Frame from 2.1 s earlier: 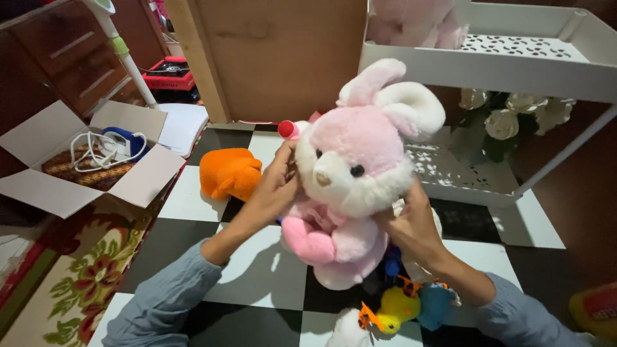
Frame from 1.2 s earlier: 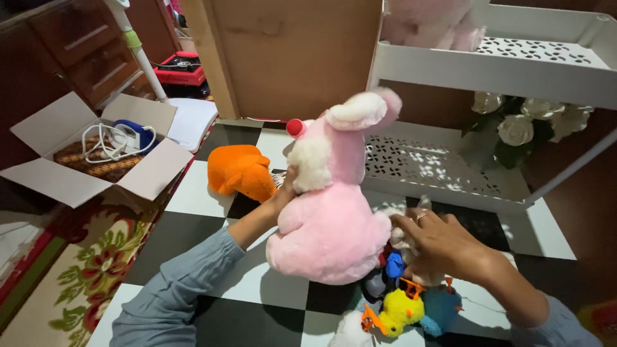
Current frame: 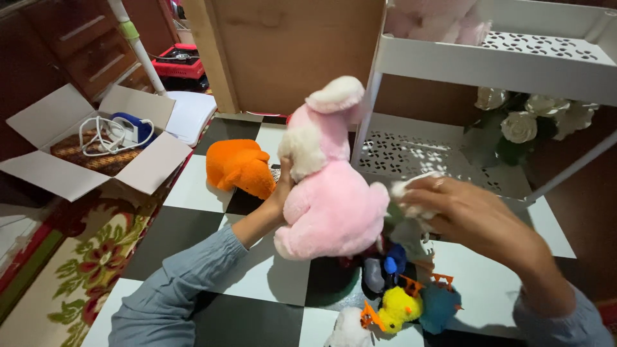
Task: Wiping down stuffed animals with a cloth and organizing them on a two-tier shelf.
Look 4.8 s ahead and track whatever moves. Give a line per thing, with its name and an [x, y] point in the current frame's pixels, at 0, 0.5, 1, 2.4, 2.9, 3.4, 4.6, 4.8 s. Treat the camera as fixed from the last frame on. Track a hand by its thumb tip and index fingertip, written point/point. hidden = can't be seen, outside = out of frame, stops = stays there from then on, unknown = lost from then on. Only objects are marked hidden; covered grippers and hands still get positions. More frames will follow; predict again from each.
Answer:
pink and white plush bunny with heart: [328, 178] [319, 180] [333, 179] [339, 183] [327, 178] [343, 163] [326, 175] [350, 173]
cream checked cloth: [410, 207] [366, 186] [402, 215] [416, 185] [357, 167] [393, 159] [363, 200] [411, 174]
left hand: [280, 157]/[319, 156] [280, 156]/[322, 159] [297, 159]/[318, 158] [324, 175]/[324, 167] [323, 177]/[322, 160] [316, 160]/[322, 149] [330, 180]/[327, 160] [324, 171]/[324, 147]
right hand: [421, 225]/[399, 204] [361, 224]/[349, 192] [387, 199]/[402, 194] [415, 166]/[410, 163] [354, 190]/[350, 154] [380, 186]/[379, 147] [354, 241]/[358, 173] [387, 189]/[396, 157]

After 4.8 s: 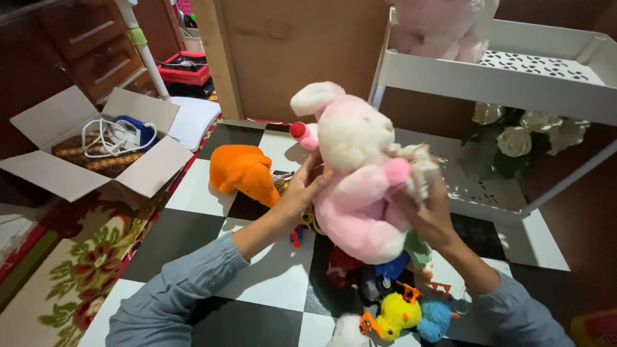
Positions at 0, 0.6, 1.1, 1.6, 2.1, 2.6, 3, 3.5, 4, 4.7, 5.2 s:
pink and white plush bunny with heart: [355, 175] [358, 190] [347, 186] [366, 190] [365, 203] [369, 192] [368, 206] [369, 190] [362, 187] [353, 180] [351, 173]
cream checked cloth: [416, 172] [421, 168] [383, 183] [403, 208] [373, 143] [398, 143] [394, 163] [415, 178] [395, 175] [425, 167] [460, 194]
left hand: [330, 172]/[330, 150] [344, 193]/[332, 152] [350, 197]/[325, 147] [361, 207]/[326, 145] [359, 205]/[327, 146] [354, 201]/[326, 152] [361, 212]/[334, 153] [357, 202]/[329, 151] [350, 203]/[324, 151] [337, 181]/[317, 153] [326, 177]/[305, 144]
right hand: [390, 192]/[399, 162] [414, 178]/[404, 175] [379, 220]/[369, 185] [414, 220]/[403, 197] [362, 191]/[345, 165] [405, 146]/[402, 132] [357, 197]/[346, 181] [408, 195]/[410, 188] [372, 212]/[362, 188] [417, 208]/[414, 179] [450, 213]/[467, 208]

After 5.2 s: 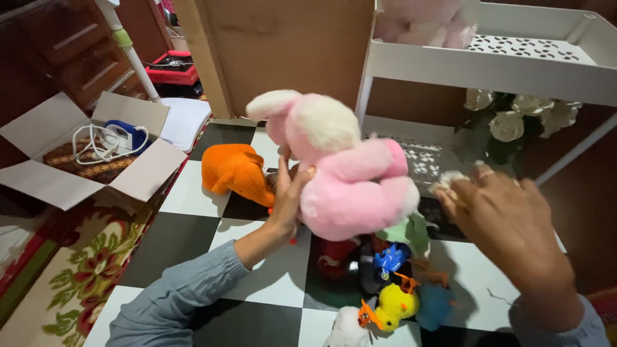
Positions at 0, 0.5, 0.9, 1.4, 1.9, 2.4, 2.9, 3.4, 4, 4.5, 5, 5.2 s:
pink and white plush bunny with heart: [339, 169] [354, 189] [375, 198] [609, 136] outside outside outside outside outside outside outside outside
cream checked cloth: [447, 185] [425, 231] stops
pink plush poodle: [424, 23] [424, 23] [424, 23] [424, 23] [424, 23] [424, 23] [424, 23] [424, 23] [424, 23] [424, 23] [424, 23] outside
left hand: [314, 174]/[292, 142] [319, 193]/[316, 144] [349, 192]/[356, 174] [608, 133]/outside outside outside outside outside outside outside outside outside
right hand: [438, 204]/[456, 198] [436, 226]/[404, 183] [456, 264]/[432, 176] outside outside outside outside outside outside/[562, 6] outside outside [567, 9]/outside

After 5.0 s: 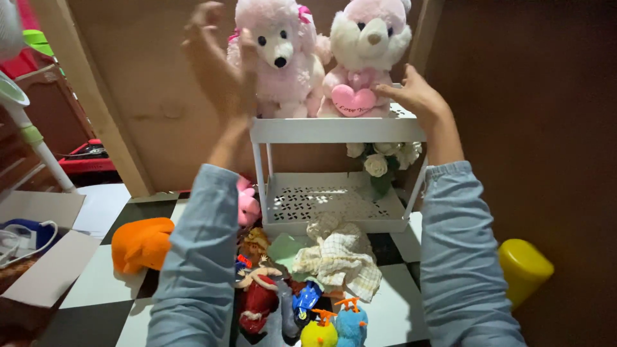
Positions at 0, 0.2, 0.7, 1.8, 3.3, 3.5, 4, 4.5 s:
pink and white plush bunny with heart: [364, 60] [362, 62] [362, 65] [343, 114] stops
cream checked cloth: [337, 258] [337, 258] [337, 258] [337, 258] [337, 258] [337, 258] [337, 258] [321, 252]
pink plush poodle: [280, 60] [278, 62] [281, 66] [278, 118] stops
small pink plush elephant: [247, 204] [247, 204] [247, 204] [247, 204] [221, 212] [243, 232] [277, 255] [270, 256]
left hand: [273, 51]/[239, 29] [262, 58]/[224, 34] [272, 73]/[248, 60] [185, 242]/[174, 213] [221, 239]/[206, 215] [249, 260]/[236, 217] [272, 272]/[270, 227] [261, 261]/[259, 227]
right hand: [379, 86]/[408, 69] [375, 92]/[393, 82] [370, 93]/[394, 87] [243, 246]/[227, 240] [254, 216]/[246, 198] [278, 230]/[268, 218] [315, 249]/[307, 241] [327, 257]/[322, 240]

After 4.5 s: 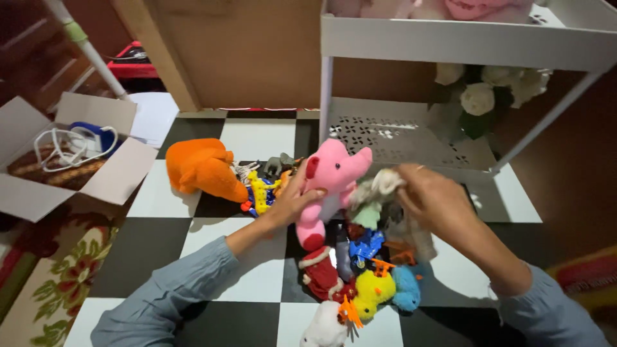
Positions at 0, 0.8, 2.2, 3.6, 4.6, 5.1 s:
cream checked cloth: [384, 191] [368, 172] [361, 167] [371, 146] [370, 159] [345, 171]
left hand: [321, 193]/[320, 155] [321, 196]/[330, 164] [322, 210]/[323, 168] [320, 201]/[322, 167] [318, 201]/[321, 170] [316, 199]/[317, 167]
right hand: [398, 199]/[394, 180] [355, 164]/[349, 160] [355, 163]/[356, 162] [369, 149]/[380, 143] [357, 167]/[358, 163] [338, 185]/[336, 164]

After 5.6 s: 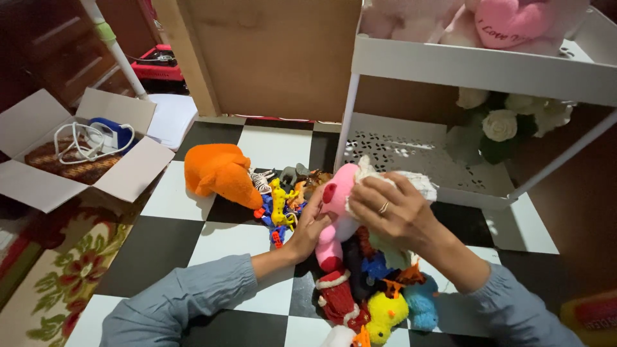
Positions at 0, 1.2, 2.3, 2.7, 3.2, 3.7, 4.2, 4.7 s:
cream checked cloth: [390, 185] [375, 168] [367, 172] [366, 172] [391, 178] [366, 186] [365, 180] [392, 189]
left hand: [334, 214]/[337, 183] [332, 214]/[335, 181] [329, 212]/[328, 177] [329, 213]/[328, 178] [332, 213]/[334, 180] [332, 217]/[337, 185] [334, 214]/[336, 182] [316, 206]/[331, 193]
right hand: [360, 211]/[353, 200] [364, 196]/[358, 183] [359, 200]/[354, 179] [360, 193]/[361, 173] [385, 175]/[378, 171] [360, 197]/[363, 182] [369, 184]/[362, 178] [389, 183]/[377, 164]

